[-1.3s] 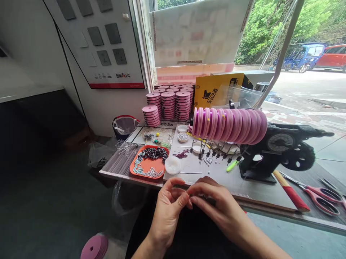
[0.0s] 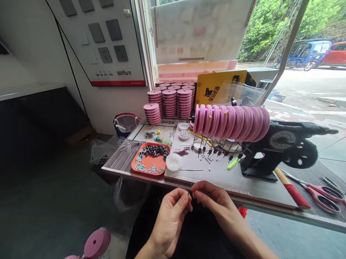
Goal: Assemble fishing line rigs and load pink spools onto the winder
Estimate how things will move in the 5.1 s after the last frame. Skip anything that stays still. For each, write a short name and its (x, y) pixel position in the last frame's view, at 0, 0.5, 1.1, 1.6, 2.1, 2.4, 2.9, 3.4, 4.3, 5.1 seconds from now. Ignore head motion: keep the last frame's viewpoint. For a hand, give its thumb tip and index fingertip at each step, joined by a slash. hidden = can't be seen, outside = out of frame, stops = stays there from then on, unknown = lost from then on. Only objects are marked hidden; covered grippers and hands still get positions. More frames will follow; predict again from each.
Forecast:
fishing line rig with small fittings: (190, 194) (190, 198) (196, 202) (208, 200) (213, 194) (217, 192) (218, 189) (220, 197) (214, 185) (238, 208)
left hand: (190, 193)/(192, 201) (194, 200)/(197, 205) (195, 204)/(194, 202) (211, 203)/(208, 204) (214, 196)/(211, 196) (217, 194)/(220, 198) (218, 192)/(217, 192) (219, 196)/(222, 203) (214, 194)/(224, 200) (238, 208)/(237, 213)
right hand: (195, 192)/(192, 192) (191, 194)/(193, 201) (204, 199)/(203, 202) (244, 201)/(240, 202) (230, 219)/(222, 210) (228, 194)/(218, 181) (233, 196)/(231, 183) (239, 212)/(229, 219) (206, 174)/(205, 179) (249, 219)/(238, 225)

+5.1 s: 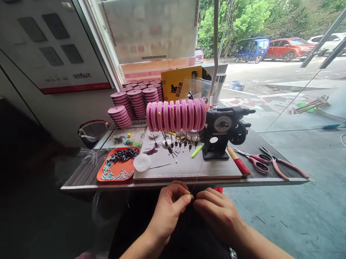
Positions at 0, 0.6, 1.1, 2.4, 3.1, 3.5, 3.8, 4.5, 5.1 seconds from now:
fishing line rig with small fittings: (192, 196) (174, 182) (186, 193) (178, 190) (181, 193) (168, 181) (177, 189) (174, 187) (163, 179)
left hand: (192, 197)/(191, 202) (173, 188)/(178, 191) (186, 194)/(186, 199) (180, 193)/(187, 195) (183, 193)/(180, 195) (174, 190)/(181, 190) (177, 190)/(176, 189) (176, 189)/(173, 191) (169, 187)/(175, 189)
right hand: (200, 205)/(195, 212) (173, 175)/(170, 179) (193, 176)/(187, 172) (182, 195)/(180, 205) (184, 215)/(180, 218) (156, 173)/(160, 177) (183, 207)/(179, 206) (179, 195)/(175, 197) (153, 173)/(158, 176)

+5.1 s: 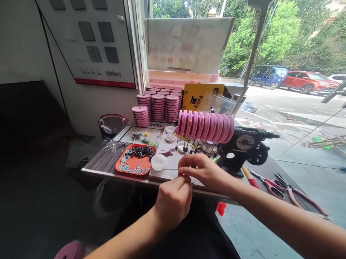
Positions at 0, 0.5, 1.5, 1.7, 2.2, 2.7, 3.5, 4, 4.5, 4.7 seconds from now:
fishing line rig with small fittings: (187, 178) (194, 188) (183, 177) (183, 179) (193, 189) (192, 189) (207, 201) (210, 203) stops
left hand: (189, 186)/(195, 190) (194, 190)/(194, 192) (183, 185)/(189, 186) (189, 188)/(194, 191) (195, 190)/(194, 193) (191, 192)/(195, 199) (209, 203)/(204, 201) (210, 205)/(208, 203) stops
right hand: (180, 169)/(183, 174) (191, 196)/(190, 209) (175, 168)/(178, 171) (176, 171)/(178, 175) (190, 209)/(189, 218) (189, 179)/(185, 175) (214, 217)/(204, 213) (214, 203)/(212, 210) (205, 197)/(206, 204) (205, 198)/(209, 206)

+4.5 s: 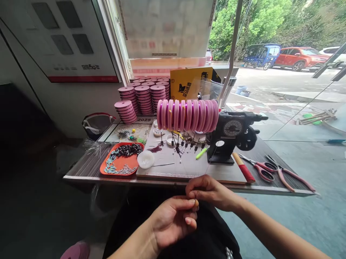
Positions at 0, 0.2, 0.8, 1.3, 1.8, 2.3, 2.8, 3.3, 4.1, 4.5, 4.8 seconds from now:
left hand: (196, 204)/(193, 200) (197, 204)/(195, 202) (197, 199)/(196, 208) (198, 207)/(199, 206) (200, 202)/(199, 205) (199, 201)/(197, 203) (198, 200)/(196, 207) (190, 216)/(195, 204) (200, 203)/(195, 204) (200, 203)/(195, 200) (201, 205)/(199, 203)
right hand: (189, 195)/(192, 201) (191, 196)/(196, 202) (212, 232)/(202, 235) (214, 195)/(212, 198) (212, 196)/(201, 202) (211, 199)/(208, 205) (203, 197)/(199, 204) (200, 194)/(200, 200) (197, 198)/(197, 200) (196, 210)/(195, 214) (218, 175)/(217, 187)

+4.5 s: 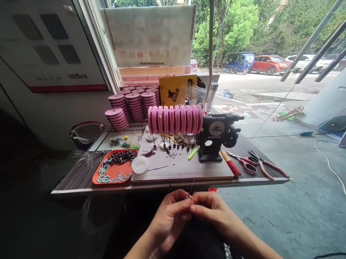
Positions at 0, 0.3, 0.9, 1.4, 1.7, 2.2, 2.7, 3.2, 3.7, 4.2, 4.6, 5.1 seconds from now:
fishing line rig with small fittings: (190, 199) (191, 198) (182, 187) (154, 186) (155, 188) (151, 187) (161, 193) (154, 204) (149, 213) (142, 223) (139, 228) (146, 221)
pink-handled pliers: (262, 163) (262, 163) (262, 163) (262, 163) (262, 163) (262, 163) (262, 163) (262, 163) (262, 163) (214, 188) (168, 212) (248, 175)
left hand: (193, 200)/(190, 198) (195, 202)/(193, 200) (185, 186)/(183, 190) (153, 180)/(152, 186) (152, 179)/(153, 181) (151, 175)/(151, 178) (159, 188)/(162, 193) (154, 197)/(157, 192) unknown
right hand: (190, 207)/(190, 212) (208, 172)/(208, 183) (194, 181)/(192, 186) (162, 187)/(162, 193) (166, 189)/(165, 194) (161, 192)/(160, 199) (176, 185)/(176, 187) (170, 203)/(166, 197) (251, 160)/(256, 154) (228, 184)/(224, 179) (177, 206)/(170, 212) (241, 179)/(238, 171)

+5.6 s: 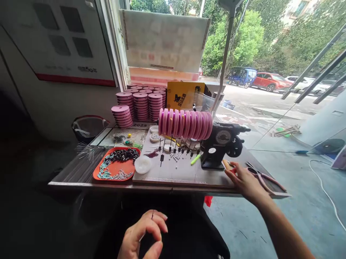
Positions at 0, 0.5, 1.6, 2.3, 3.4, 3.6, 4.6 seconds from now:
fishing line rig with small fittings: (152, 217) hidden hidden hidden (148, 228) (148, 230) (147, 236)
pink-handled scissors: (246, 177) (246, 177) (246, 177) (246, 177) (193, 224) (183, 217) (178, 221)
wooden stick with red grip: (230, 170) hidden (150, 191) (153, 189) (228, 181) stops
left hand: (159, 240)/(159, 246) (142, 217)/(128, 235) (156, 213)/(151, 218) (167, 218)/(161, 222) (152, 217)/(152, 226) (152, 219)/(152, 229) (151, 226)/(152, 230)
right hand: (236, 171)/(234, 168) (163, 198)/(157, 199) (149, 188)/(151, 201) (151, 183)/(162, 184) (208, 233)/(199, 220) (197, 218)/(190, 214) (187, 223)/(190, 226)

